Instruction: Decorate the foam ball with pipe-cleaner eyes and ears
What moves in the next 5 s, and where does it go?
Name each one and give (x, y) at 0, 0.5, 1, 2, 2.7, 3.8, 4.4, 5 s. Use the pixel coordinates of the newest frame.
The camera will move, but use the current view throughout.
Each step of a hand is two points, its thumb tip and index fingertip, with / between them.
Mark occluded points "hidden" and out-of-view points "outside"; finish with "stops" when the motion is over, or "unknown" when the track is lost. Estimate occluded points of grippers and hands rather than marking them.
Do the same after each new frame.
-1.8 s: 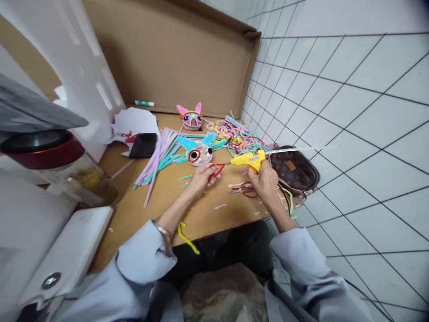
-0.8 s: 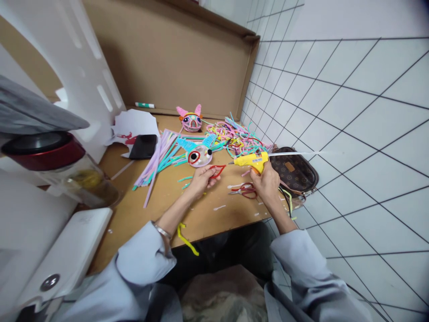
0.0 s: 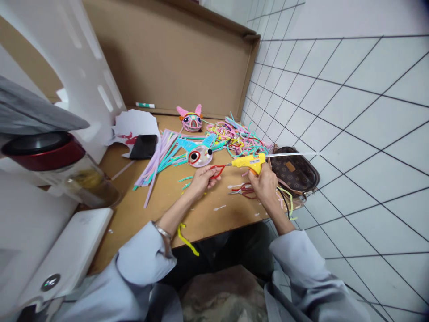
yellow hot glue gun: (251, 162) (252, 163) (252, 163) (244, 168) (244, 165) (252, 162) (253, 162) (247, 163)
red pipe-cleaner loop: (218, 171) (218, 171) (217, 171) (211, 163) (215, 160) (218, 162) (219, 162) (223, 166)
left hand: (219, 170)/(218, 171) (219, 170)/(220, 171) (219, 169)/(219, 171) (207, 163)/(211, 160) (211, 163)/(216, 161) (214, 165)/(218, 164) (216, 166)/(218, 166) (223, 168)/(223, 170)
right hand: (251, 171)/(256, 170) (251, 172)/(256, 170) (251, 172)/(256, 170) (243, 176)/(248, 172) (244, 173)/(248, 169) (250, 171)/(255, 168) (251, 170)/(257, 168) (247, 171)/(250, 168)

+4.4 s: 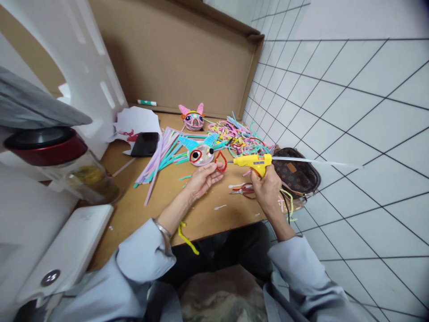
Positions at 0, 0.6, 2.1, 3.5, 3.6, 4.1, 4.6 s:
yellow hot glue gun: (255, 162) (250, 163) (255, 171) (259, 167) stops
red pipe-cleaner loop: (221, 162) (224, 166) (223, 167) (222, 164) (222, 164) (217, 164) (217, 144)
left hand: (218, 165)/(220, 165) (224, 168)/(225, 170) (223, 168)/(221, 170) (222, 167)/(220, 169) (221, 167)/(220, 169) (217, 167)/(214, 171) (205, 157)/(197, 162)
right hand: (253, 170)/(258, 168) (248, 171)/(252, 168) (255, 175)/(257, 177) (239, 168)/(234, 172) (238, 164)/(234, 168) (224, 157)/(220, 157) (224, 145)/(224, 147)

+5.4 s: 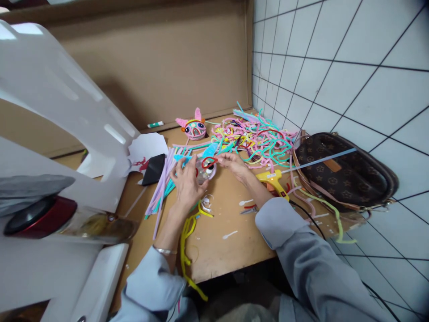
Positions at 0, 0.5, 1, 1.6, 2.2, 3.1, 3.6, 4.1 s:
left hand: (206, 179)/(196, 155) (205, 181)/(197, 156) (204, 182)/(197, 157) (206, 176)/(197, 156) (206, 175)/(198, 157) (204, 174)/(198, 157) (205, 174)/(201, 160) (205, 174)/(202, 161)

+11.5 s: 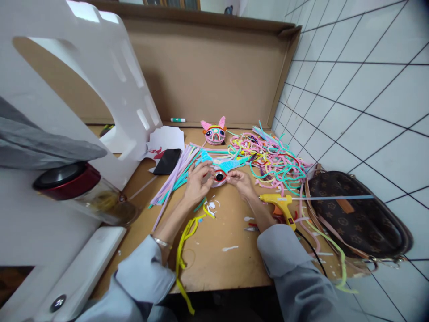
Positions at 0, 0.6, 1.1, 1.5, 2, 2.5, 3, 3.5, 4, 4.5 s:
left hand: (213, 177)/(214, 178) (213, 178)/(215, 177) (213, 177)/(213, 174) (212, 177)/(211, 164) (213, 178)/(215, 167) (213, 178)/(216, 170) (210, 178)/(213, 163) (207, 178)/(210, 165) stops

